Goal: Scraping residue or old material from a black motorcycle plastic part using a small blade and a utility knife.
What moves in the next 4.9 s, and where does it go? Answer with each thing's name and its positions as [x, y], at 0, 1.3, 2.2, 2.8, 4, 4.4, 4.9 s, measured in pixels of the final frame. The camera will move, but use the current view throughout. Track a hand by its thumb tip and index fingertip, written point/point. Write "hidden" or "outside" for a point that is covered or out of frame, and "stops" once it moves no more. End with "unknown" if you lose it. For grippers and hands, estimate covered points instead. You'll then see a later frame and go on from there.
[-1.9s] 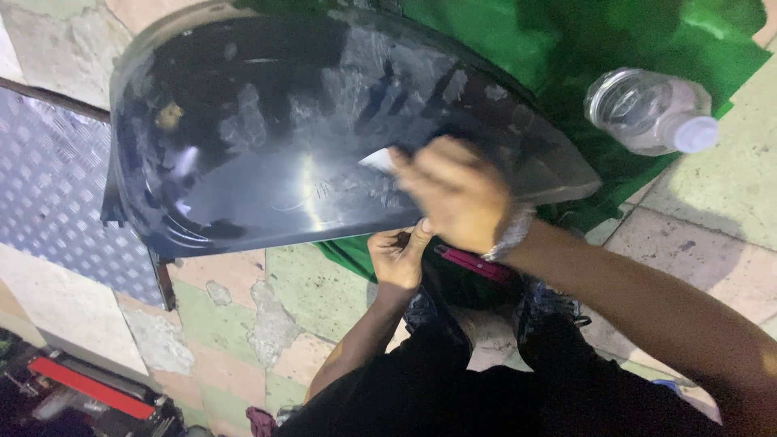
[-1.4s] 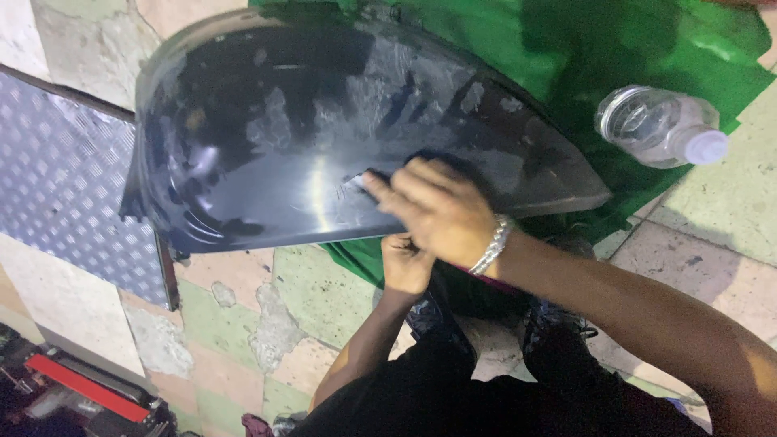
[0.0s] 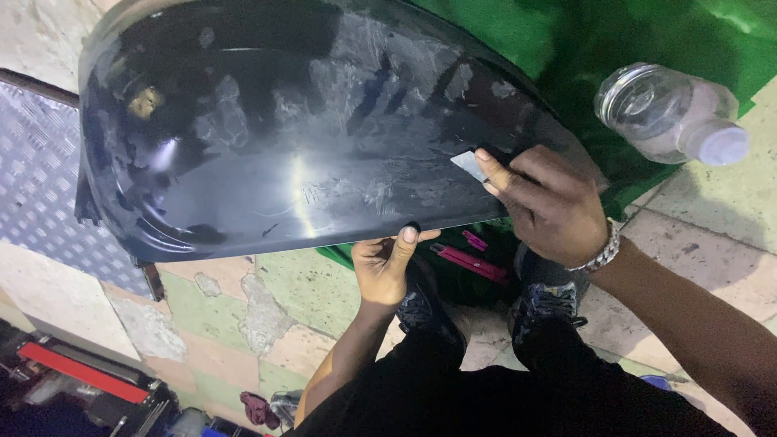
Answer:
black plastic motorcycle panel: [310, 131] [295, 144] [283, 149] [293, 142] [296, 139] [297, 143] [293, 146]
small steel blade: [475, 168] hidden hidden [454, 188] [444, 175] [446, 181] [431, 183]
left hand: [412, 233]/[414, 225] [411, 227]/[428, 227] [413, 231]/[427, 235] [411, 233]/[415, 226] [414, 232]/[423, 235] stops
right hand: [493, 181]/[474, 168] [545, 153]/[501, 128] [544, 124]/[546, 109] [462, 194]/[458, 187] [464, 174]/[442, 161] [461, 186]/[440, 173] [445, 180]/[430, 170]

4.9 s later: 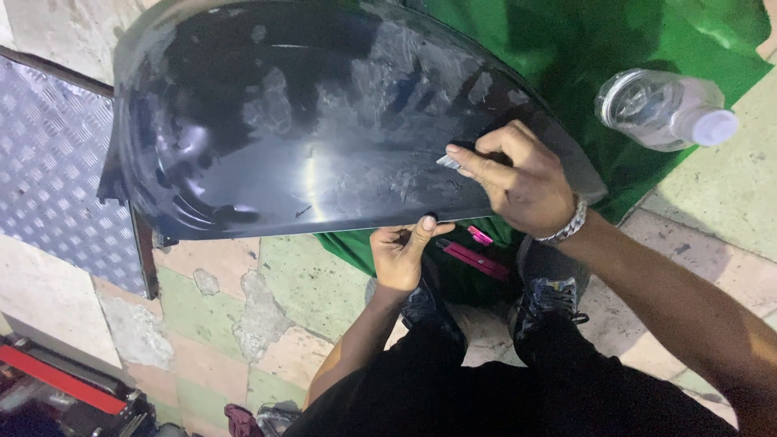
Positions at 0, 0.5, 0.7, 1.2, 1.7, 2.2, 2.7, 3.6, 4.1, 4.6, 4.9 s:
black plastic motorcycle panel: [325, 124] [328, 114] [325, 116] [320, 116] [314, 121] stops
small steel blade: [452, 163] [452, 174] [491, 135] [584, 41] hidden hidden hidden hidden hidden hidden hidden
left hand: [428, 221]/[432, 220] [428, 222]/[428, 211] [428, 222]/[431, 215] [423, 219]/[422, 222] [428, 213]/[419, 235] [431, 211]/[438, 206] stops
right hand: [464, 162]/[450, 151] [457, 180]/[453, 175] [479, 163]/[472, 141] [561, 125]/[562, 78] [548, 72]/[550, 56] [480, 175]/[470, 170] [475, 176]/[461, 171] [475, 171]/[458, 159] [452, 199]/[437, 186] [458, 199]/[448, 187] [473, 188]/[463, 177]

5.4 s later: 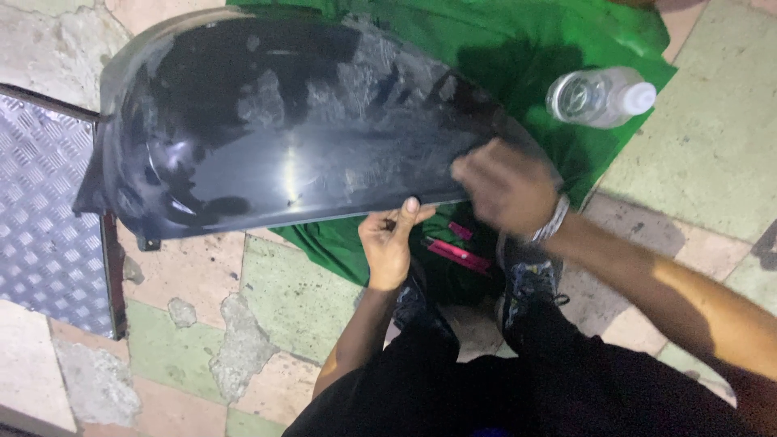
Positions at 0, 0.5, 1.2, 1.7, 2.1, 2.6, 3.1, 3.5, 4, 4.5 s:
left hand: [414, 204]/[418, 206] [412, 202]/[414, 202] [404, 205]/[404, 204] stops
right hand: [457, 184]/[447, 165] [475, 185]/[467, 167] [478, 183]/[471, 171] [471, 183]/[458, 168] [464, 172]/[453, 164] [446, 176]/[438, 167] [445, 178]/[437, 171] [450, 180]/[439, 168] [451, 186]/[437, 177] [446, 176]/[433, 169]

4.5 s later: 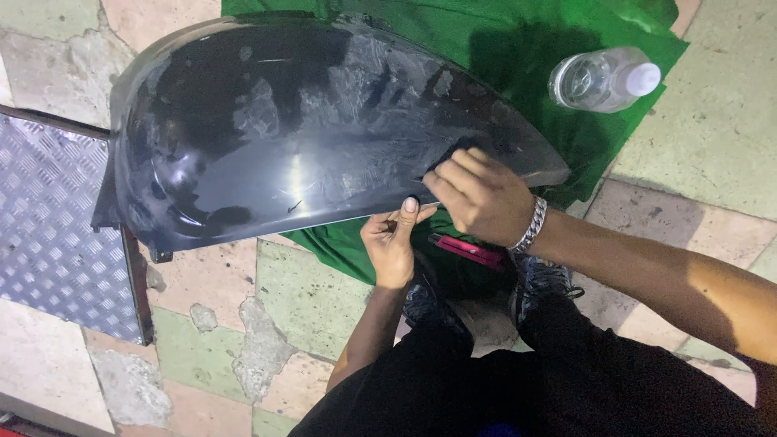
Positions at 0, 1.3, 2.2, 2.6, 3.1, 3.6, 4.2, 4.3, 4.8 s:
black plastic motorcycle panel: [307, 131] [312, 134] [314, 129] [316, 124] [318, 119] [319, 122] [316, 127] stops
left hand: [412, 207]/[413, 204] [424, 212]/[427, 222] [426, 211]/[429, 232] [425, 210]/[428, 229] [428, 211]/[432, 218] [431, 211]/[435, 221] [428, 213]/[429, 230] [427, 208]/[426, 232] [427, 207]/[433, 224]
right hand: [447, 174]/[433, 168] [394, 186]/[380, 182] [359, 182]/[355, 180] [349, 177]/[343, 174] [336, 172]/[332, 170] [363, 180]/[353, 175] [361, 203]/[351, 201] [363, 188]/[355, 183] [374, 171]/[360, 165]

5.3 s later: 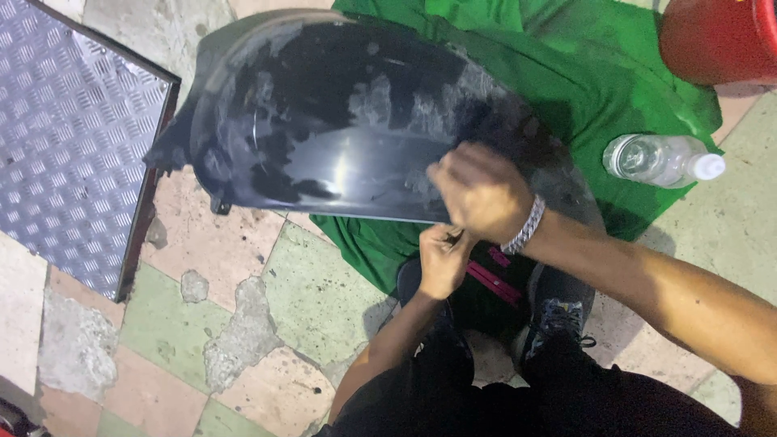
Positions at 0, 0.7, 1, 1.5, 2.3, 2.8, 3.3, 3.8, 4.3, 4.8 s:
black plastic motorcycle panel: [376, 121] [381, 126] [376, 131] [381, 137] stops
small steel blade: hidden hidden hidden [579, 222] [634, 208] [581, 218] [543, 233] [507, 290] [627, 213] [562, 268]
left hand: [476, 225]/[478, 244] [480, 234]/[477, 249] [469, 233]/[469, 242] [404, 220]/[386, 197] [540, 263]/[576, 219] [579, 249]/[571, 225] [549, 254]/[545, 247] [404, 189]/[401, 185] [570, 282]/[583, 222] [475, 262]/[474, 250]
right hand: [450, 166]/[443, 163] [443, 179]/[442, 176] [433, 243]/[429, 242] [588, 213]/[581, 213] [634, 219]/[650, 197] [585, 242]/[586, 214] [554, 257]/[546, 238] [534, 305]/[516, 284] [613, 235]/[608, 231] [573, 274]/[573, 273]

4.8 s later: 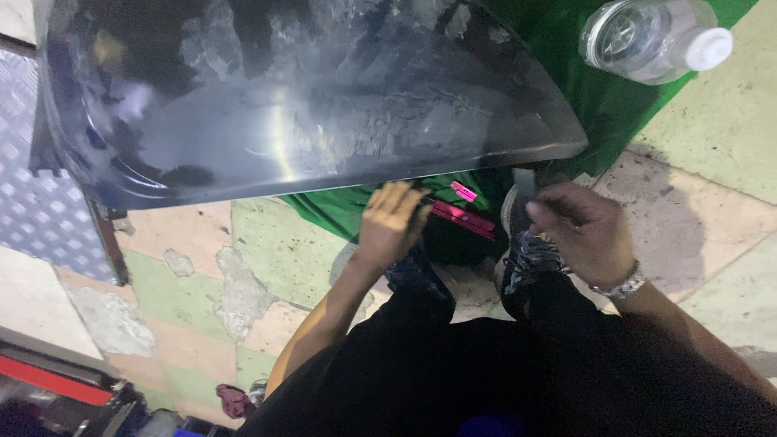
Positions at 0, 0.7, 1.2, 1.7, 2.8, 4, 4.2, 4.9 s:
small steel blade: [522, 199] [481, 202] [408, 219] [404, 248] [469, 189] [461, 192] [459, 188] [457, 215]
pink utility knife handle: [461, 217] [461, 217] [450, 209] [491, 240] [539, 159] [526, 161] [520, 165] [568, 144]
small pink blade slider: [463, 191] [422, 216] [388, 228] [367, 261] [401, 237] [430, 235] [424, 226] [409, 238]
left hand: [429, 204]/[426, 190] [446, 232]/[437, 217] [422, 225]/[413, 231] [421, 269]/[403, 269] [417, 243]/[414, 218] [440, 249]/[443, 217] [444, 230]/[443, 208] [424, 242]/[435, 228]
right hand: [535, 205]/[536, 203] [488, 227]/[486, 213] [465, 234]/[463, 210] [464, 276]/[453, 253] [468, 197]/[469, 193] [466, 195]/[469, 193] [455, 195]/[469, 192] [590, 133]/[521, 117]

